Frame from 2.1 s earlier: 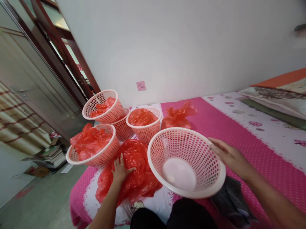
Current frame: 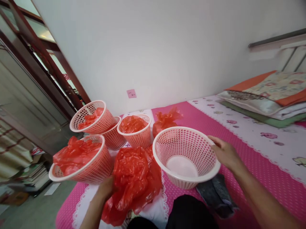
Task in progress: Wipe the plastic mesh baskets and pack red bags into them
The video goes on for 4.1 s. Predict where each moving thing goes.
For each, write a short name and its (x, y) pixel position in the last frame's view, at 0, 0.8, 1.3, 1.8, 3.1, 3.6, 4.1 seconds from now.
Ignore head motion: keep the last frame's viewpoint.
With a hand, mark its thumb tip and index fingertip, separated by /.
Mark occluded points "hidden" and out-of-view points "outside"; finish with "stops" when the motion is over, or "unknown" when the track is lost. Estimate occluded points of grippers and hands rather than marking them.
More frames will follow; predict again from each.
pile of loose red plastic bags: hidden (137, 182) (137, 182) (128, 190) (126, 188) (125, 190) (125, 190)
pink mesh basket filled with red bags: (135, 130) (133, 133) (127, 139) stops
right hand: (210, 144)/(205, 135) (208, 146)/(204, 135) (205, 142)/(203, 135) (205, 141)/(201, 134) (162, 121)/(163, 119) unknown

